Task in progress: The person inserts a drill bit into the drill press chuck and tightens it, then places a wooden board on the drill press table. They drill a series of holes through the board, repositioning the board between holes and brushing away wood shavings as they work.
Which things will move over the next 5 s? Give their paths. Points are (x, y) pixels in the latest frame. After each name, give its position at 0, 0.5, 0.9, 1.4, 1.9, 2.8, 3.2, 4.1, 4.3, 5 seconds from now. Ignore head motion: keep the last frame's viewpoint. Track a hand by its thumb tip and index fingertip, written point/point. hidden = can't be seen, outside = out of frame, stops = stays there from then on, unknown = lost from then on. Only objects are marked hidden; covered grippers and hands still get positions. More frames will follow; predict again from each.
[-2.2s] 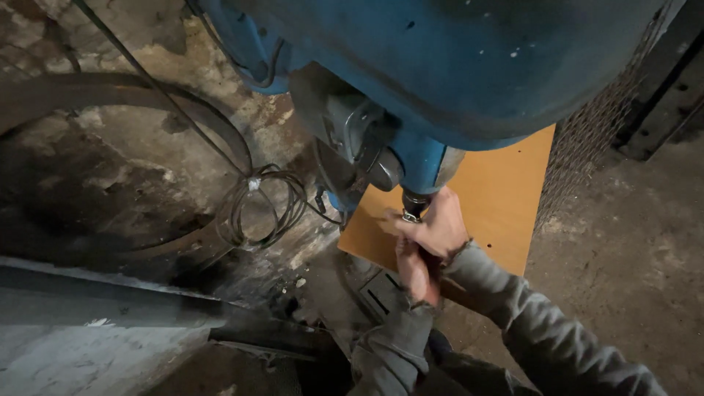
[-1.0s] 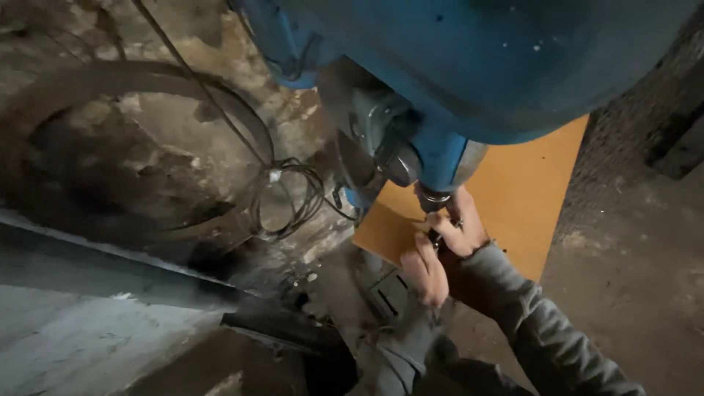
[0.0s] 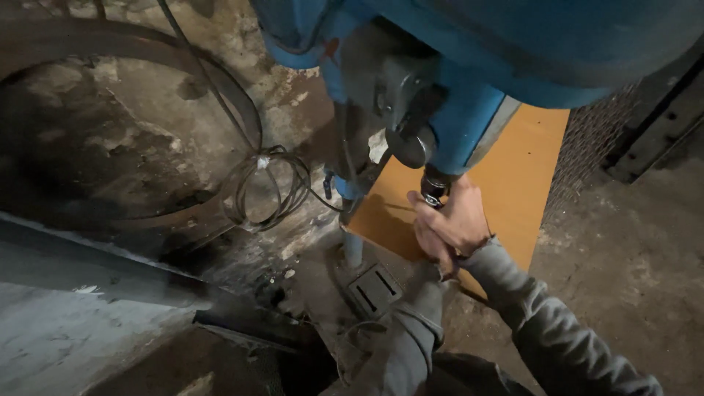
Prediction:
chuck key with chain and ring: (433, 201) (444, 204) (445, 207) (447, 205) (448, 203) (454, 237) (444, 218) (458, 200) (462, 200) (465, 208)
metal drill chuck with bit: (435, 186) (444, 192) (445, 192) (446, 191) (444, 192) (455, 190) (447, 197) (452, 190) stops
left hand: (435, 214)/(428, 209) (439, 215)/(429, 203) (435, 216)/(434, 206) (429, 211)/(430, 203) (430, 206)/(440, 217) (442, 235)/(462, 254) (431, 216)/(450, 226) (431, 199)/(442, 202) (439, 201)/(449, 212) (441, 201)/(438, 219)
right hand: (412, 197)/(429, 183) (432, 196)/(435, 189) (423, 199)/(430, 187) (432, 201)/(433, 186) (442, 195)/(434, 187) (441, 203)/(430, 180) (435, 196)/(425, 188) (444, 197)/(439, 184) (452, 193)/(443, 178) (462, 195)/(450, 176)

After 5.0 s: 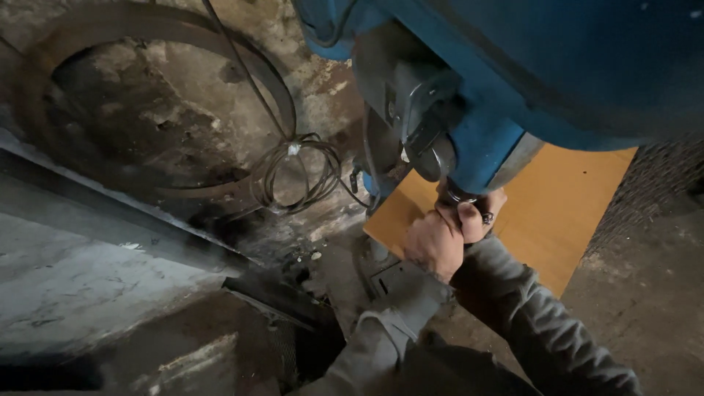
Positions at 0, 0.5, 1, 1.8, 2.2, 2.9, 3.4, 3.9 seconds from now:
chuck key with chain and ring: (475, 217) (451, 233) (510, 285) (503, 157) (487, 154) stops
left hand: (447, 206)/(442, 224) (432, 238)/(438, 244) (525, 306)/(520, 304) (504, 318)/(496, 333) (509, 200)/(490, 148) (516, 351)/(478, 344) outside outside
right hand: (463, 204)/(457, 183) (471, 212)/(470, 188) (600, 283)/(550, 267) (518, 187)/(516, 146) (622, 165)/(613, 152) unknown

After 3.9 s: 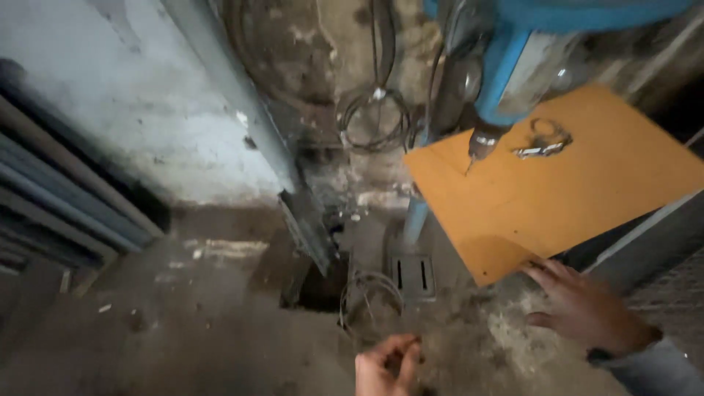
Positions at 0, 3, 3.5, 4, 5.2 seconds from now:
orange-brown wooden board: (544, 181) (544, 181) (544, 181) (544, 181) (523, 166)

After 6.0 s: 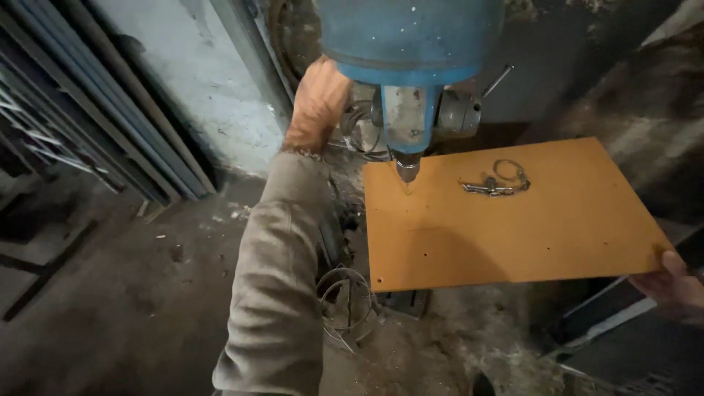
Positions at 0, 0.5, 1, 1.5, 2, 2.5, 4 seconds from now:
left hand: (348, 84)/(357, 67) (365, 212)/(347, 208) (375, 220)/(371, 225) (371, 215)/(385, 217) (367, 214)/(382, 218) (368, 218)/(376, 216) (375, 199)/(370, 210)
right hand: (659, 253)/(638, 246) (643, 257)/(627, 253) (660, 259)/(644, 257) (552, 258)/(529, 239) (520, 269)/(530, 250) (494, 282)/(501, 257) (495, 210)/(496, 222)

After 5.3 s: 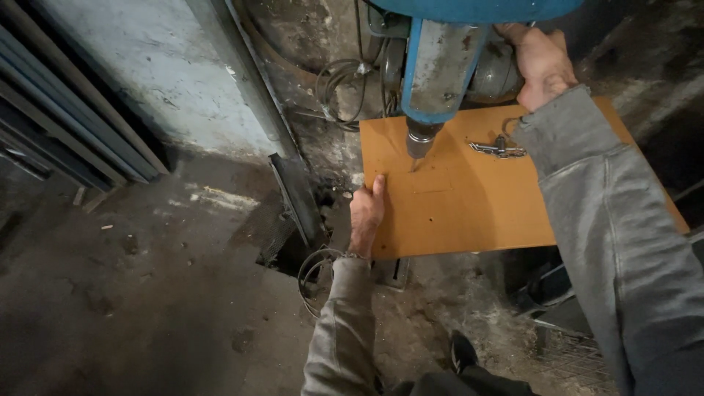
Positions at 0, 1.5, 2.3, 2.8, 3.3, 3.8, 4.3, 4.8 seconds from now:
drill press feed handle: (528, 31) (531, 32) (531, 37) (533, 36) (542, 35) (551, 40) (528, 34) (526, 35)
right hand: (506, 20)/(502, 14) (502, 25)/(507, 16) (500, 31)/outside (505, 39)/outside (510, 58)/(573, 8) (498, 71)/(583, 28) (519, 24)/outside (504, 26)/(530, 36)

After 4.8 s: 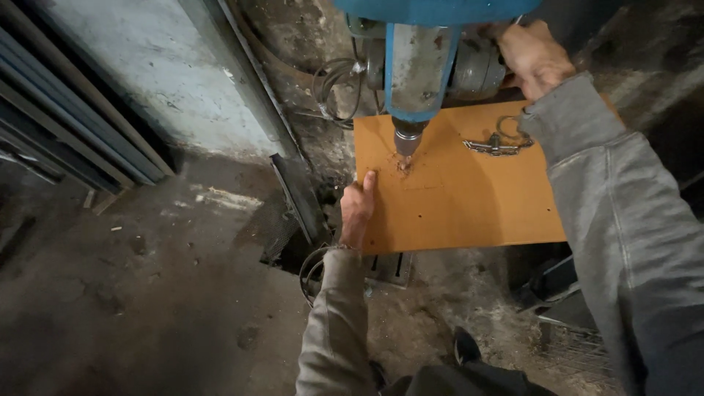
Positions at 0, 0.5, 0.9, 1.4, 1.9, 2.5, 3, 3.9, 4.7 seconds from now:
orange-brown wooden board: (504, 176) (499, 176) (503, 175) (499, 173) (494, 172) (487, 176) (472, 176) (462, 177) (468, 181)
left hand: (371, 173)/(363, 187) (369, 172)/(363, 185) (369, 170)/(365, 188) (360, 185)/(372, 188) (359, 195)/(368, 201) (352, 199)/(361, 206) (336, 198)/(351, 205) (349, 270)/(369, 228) (375, 233)/(365, 225)
right hand: (493, 19)/(521, 28) (469, 142)/(499, 114) (431, 253)/(442, 207) (429, 252)/(439, 209) (432, 255)/(437, 211) (424, 263)/(424, 216) (426, 252)/(407, 216) (422, 238)/(397, 216) (491, 44)/(453, 7)

